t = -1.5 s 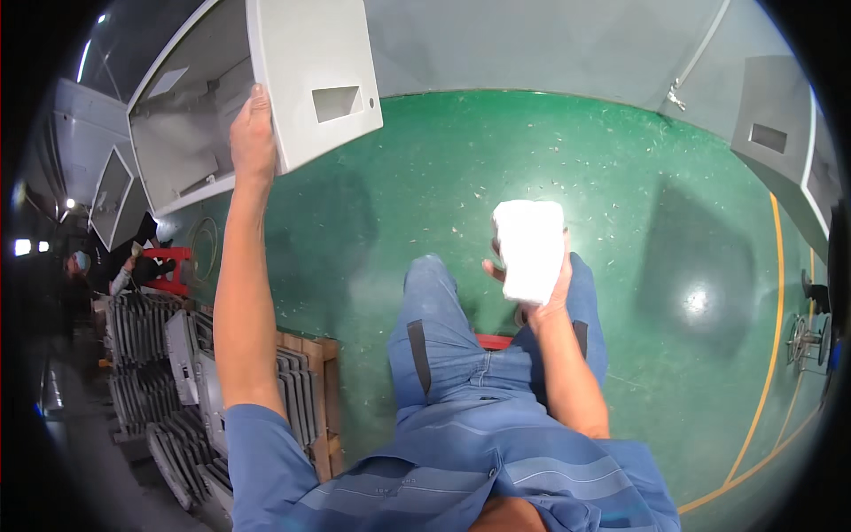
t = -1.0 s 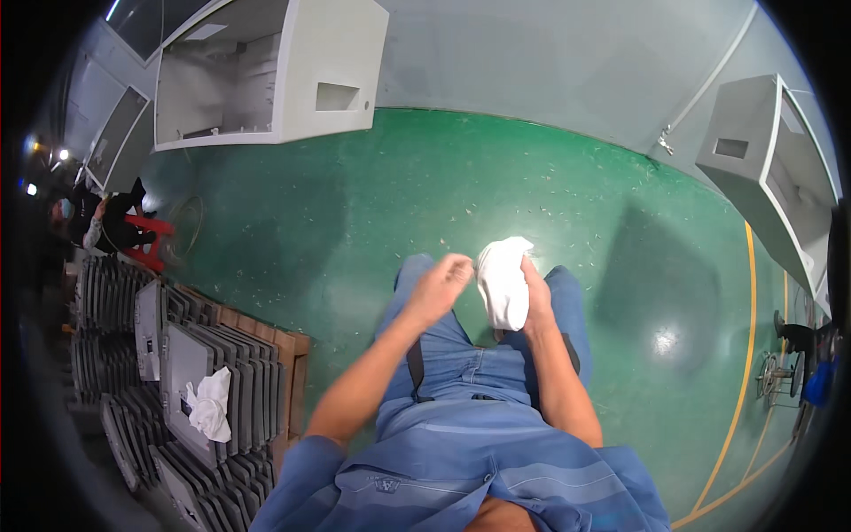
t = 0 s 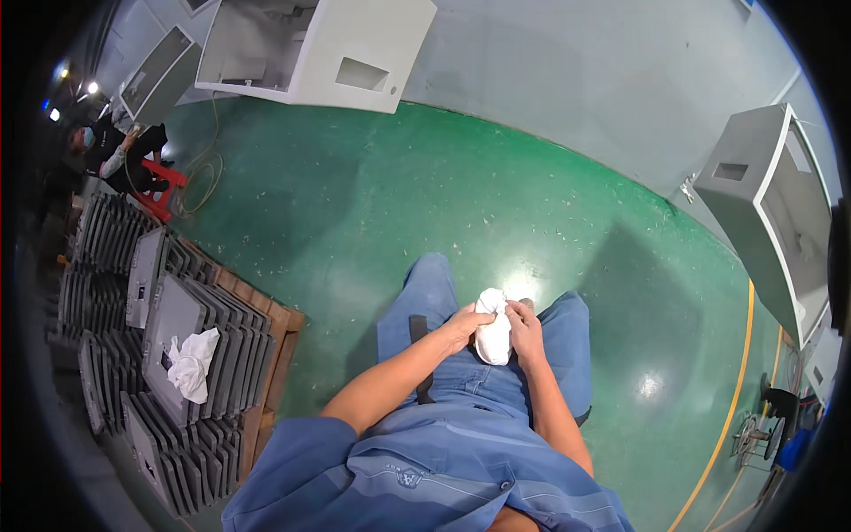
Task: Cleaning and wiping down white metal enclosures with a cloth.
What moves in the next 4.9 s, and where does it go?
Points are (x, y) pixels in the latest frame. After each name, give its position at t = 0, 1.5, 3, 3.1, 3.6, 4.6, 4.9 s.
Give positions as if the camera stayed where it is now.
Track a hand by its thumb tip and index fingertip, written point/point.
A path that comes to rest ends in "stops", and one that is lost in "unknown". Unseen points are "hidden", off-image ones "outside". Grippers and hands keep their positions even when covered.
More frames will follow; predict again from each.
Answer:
white wiping cloth: (492, 326) (484, 310) (484, 274) (483, 271) (504, 284) (541, 296) (563, 298)
white metal enclosure: (771, 213) (771, 213) (771, 213) (771, 213) (771, 213) (771, 213) (729, 174)
left hand: (494, 316)/(497, 305) (467, 292)/(478, 295) (450, 287)/(452, 293) (458, 295)/(459, 299) (484, 317)/(486, 317) (669, 144)/(682, 126) (654, 136)/(648, 125)
right hand: (508, 309)/(505, 305) (481, 323)/(495, 291) (505, 264)/(495, 257) (504, 263)/(494, 254) (520, 279)/(517, 269) (547, 298)/(547, 282) (570, 297)/(568, 285)

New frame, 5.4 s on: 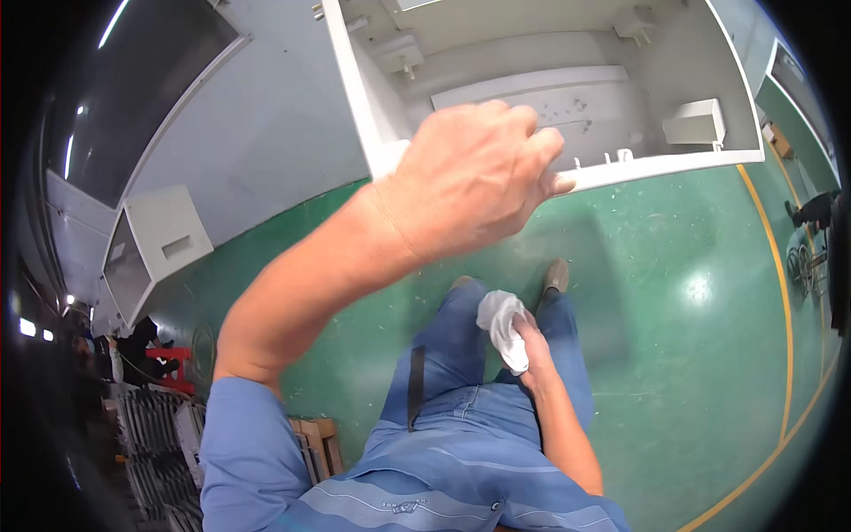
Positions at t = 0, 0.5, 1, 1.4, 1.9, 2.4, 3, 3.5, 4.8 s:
white wiping cloth: (503, 329) (475, 380) (524, 379) (485, 292) (444, 351) (476, 324) (465, 341) (446, 340) (411, 363)
white metal enclosure: (552, 80) (569, 166) (522, 193) (501, 236) (508, 252) (565, 287) (509, 269) (449, 266) (424, 269)
left hand: (546, 174)/(514, 154) (465, 128)/(427, 122) (480, 162)/(455, 165) (529, 202)/(470, 185) (566, 187)/(574, 107) (652, 273)/(669, 171) (632, 256)/(553, 173) (552, 249)/(472, 195) (408, 203)/(393, 185)
right hand: (517, 317)/(510, 304) (481, 370)/(473, 353) (508, 399)/(530, 389) (493, 317)/(488, 302) (464, 377)/(457, 340) (470, 336)/(473, 309) (460, 353)/(458, 326) (455, 358)/(449, 333) (415, 384)/(412, 356)

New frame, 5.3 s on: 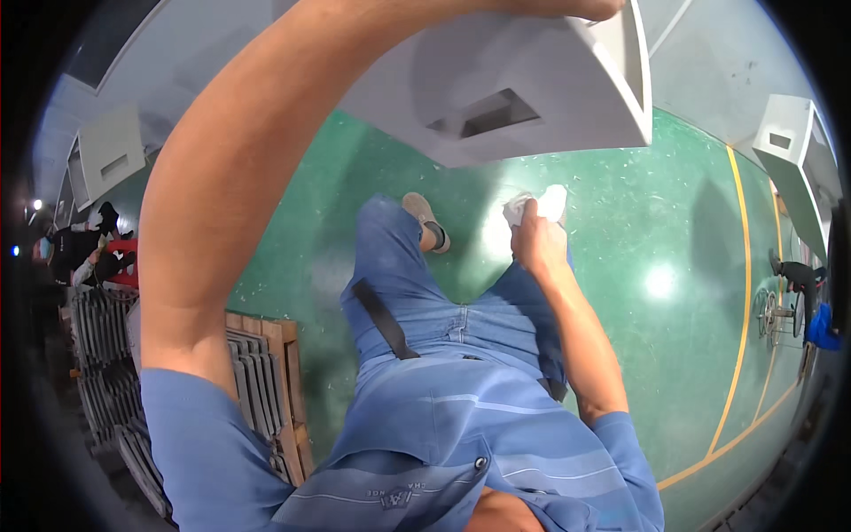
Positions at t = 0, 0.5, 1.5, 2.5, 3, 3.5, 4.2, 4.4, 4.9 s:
white wiping cloth: (535, 206) (590, 107) (538, 229) (501, 254) (481, 242) (486, 236) (336, 38) outside (317, 35)
white metal enclosure: (512, 82) (392, 62) (260, 49) (260, 49) (260, 49) (233, 89) (251, 15) outside (219, 46)
left hand: outside outside (534, 238)/(537, 235) (497, 238)/(497, 229) (186, 165)/(168, 116) (117, 125)/(148, 116) (240, 24)/(249, 40) (213, 27)/(239, 23) (168, 85)/(199, 78)
right hand: (502, 222)/(513, 205) (574, 136)/(601, 110) (551, 246)/(551, 207) (512, 241)/(511, 239) (490, 261)/(488, 241) (508, 234)/(491, 226) (341, 96)/(368, 20) (270, 29)/outside (321, 44)/(329, 21)

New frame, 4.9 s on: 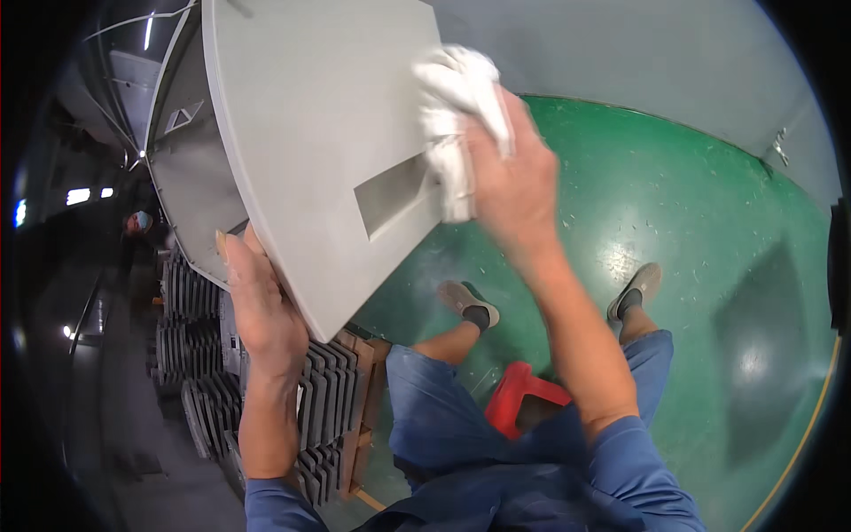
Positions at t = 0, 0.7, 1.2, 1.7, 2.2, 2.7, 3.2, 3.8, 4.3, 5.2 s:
white wiping cloth: (455, 120) (435, 79) (340, 320) (411, 126) (437, 282) (483, 304) (522, 342) (469, 340) (491, 354) (482, 398)
white metal enclosure: (293, 153) (301, 156) (302, 144) (249, 182) (249, 155) (187, 231) stops
left hand: (221, 245)/(277, 190) (194, 234)/(260, 187) (212, 187)/(259, 151) (188, 205)/(258, 164) (195, 167)/(247, 142) (348, 295)/(316, 247) (525, 353)/(538, 323) (435, 340)/(486, 316) (478, 350)/(496, 322) (477, 428)/(474, 348)
right hand: (461, 139)/(474, 95) (458, 79)/(453, 47) (380, 315)/(362, 296) (401, 127)/(406, 107) (437, 314)/(412, 294) (527, 323)/(491, 290) (540, 363)/(523, 350) (478, 376)/(474, 367) (489, 416)/(488, 393) (468, 444)/(490, 362)

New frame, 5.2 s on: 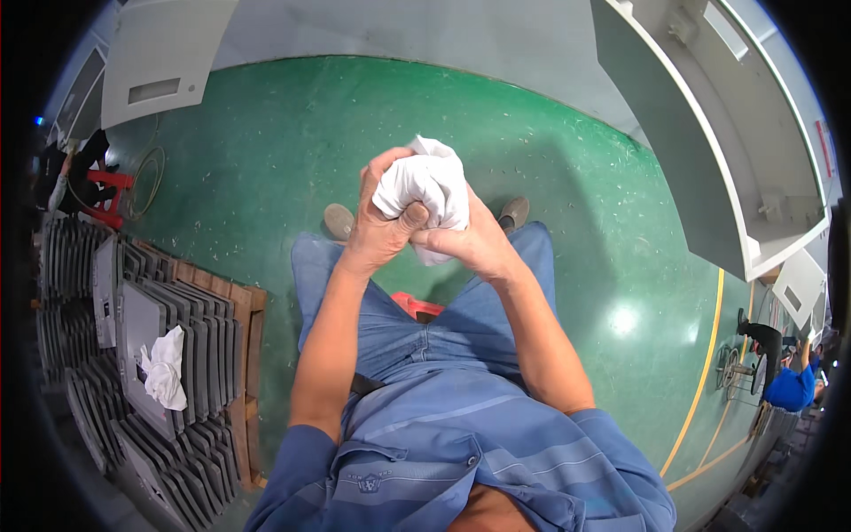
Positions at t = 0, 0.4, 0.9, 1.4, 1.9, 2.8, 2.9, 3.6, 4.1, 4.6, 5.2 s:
white wiping cloth: (425, 193) (433, 202) (440, 202) (467, 222) (501, 239) (495, 277) (496, 277) (607, 193) (681, 166) (676, 143) (706, 60)
white metal enclosure: (715, 126) (715, 126) (715, 126) (715, 126) (715, 126) (627, 76) (622, 68) (645, 70) (664, 70) (653, 64) (654, 47)
left hand: (429, 214)/(411, 156) (448, 224)/(425, 171) (431, 190)/(417, 173) (448, 218)/(441, 179) (482, 237)/(480, 194) (498, 69)/(497, 47) (491, 65)/(490, 44) (462, 93)/(418, 69) (449, 93)/(413, 70) (445, 97)/(408, 74) (469, 99)/(422, 79)
right hand: (421, 240)/(426, 167) (444, 238)/(439, 179) (447, 230)/(426, 194) (477, 256)/(437, 229) (540, 259)/(479, 237) (523, 276)/(488, 266) (524, 277)/(488, 267) (604, 209)/(613, 200) (666, 201)/(694, 183) (676, 171)/(684, 156) (695, 94)/(713, 81)

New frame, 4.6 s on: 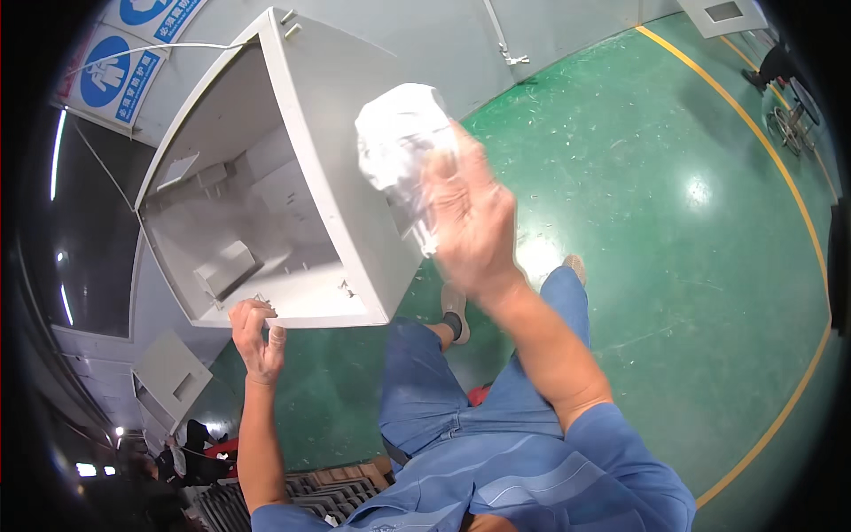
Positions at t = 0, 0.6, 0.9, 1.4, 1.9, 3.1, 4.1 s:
white wiping cloth: (403, 149) (312, 74) (440, 176) (444, 193) (402, 117) (370, 119) (301, 103)
white metal enclosure: (286, 180) (278, 160) (301, 156) (302, 141) (303, 136) (274, 159) (256, 175)
left hand: (284, 325)/(271, 318) (287, 321)/(275, 319) (293, 316)/(278, 313) (281, 307)/(271, 307) (276, 305)/(269, 305) stops
right hand: (428, 169)/(435, 132) (349, 104)/(349, 58) (445, 163)/(449, 157) (446, 183)/(448, 186) (407, 124)/(411, 130) (372, 113)/(377, 106) (309, 94)/(311, 94)

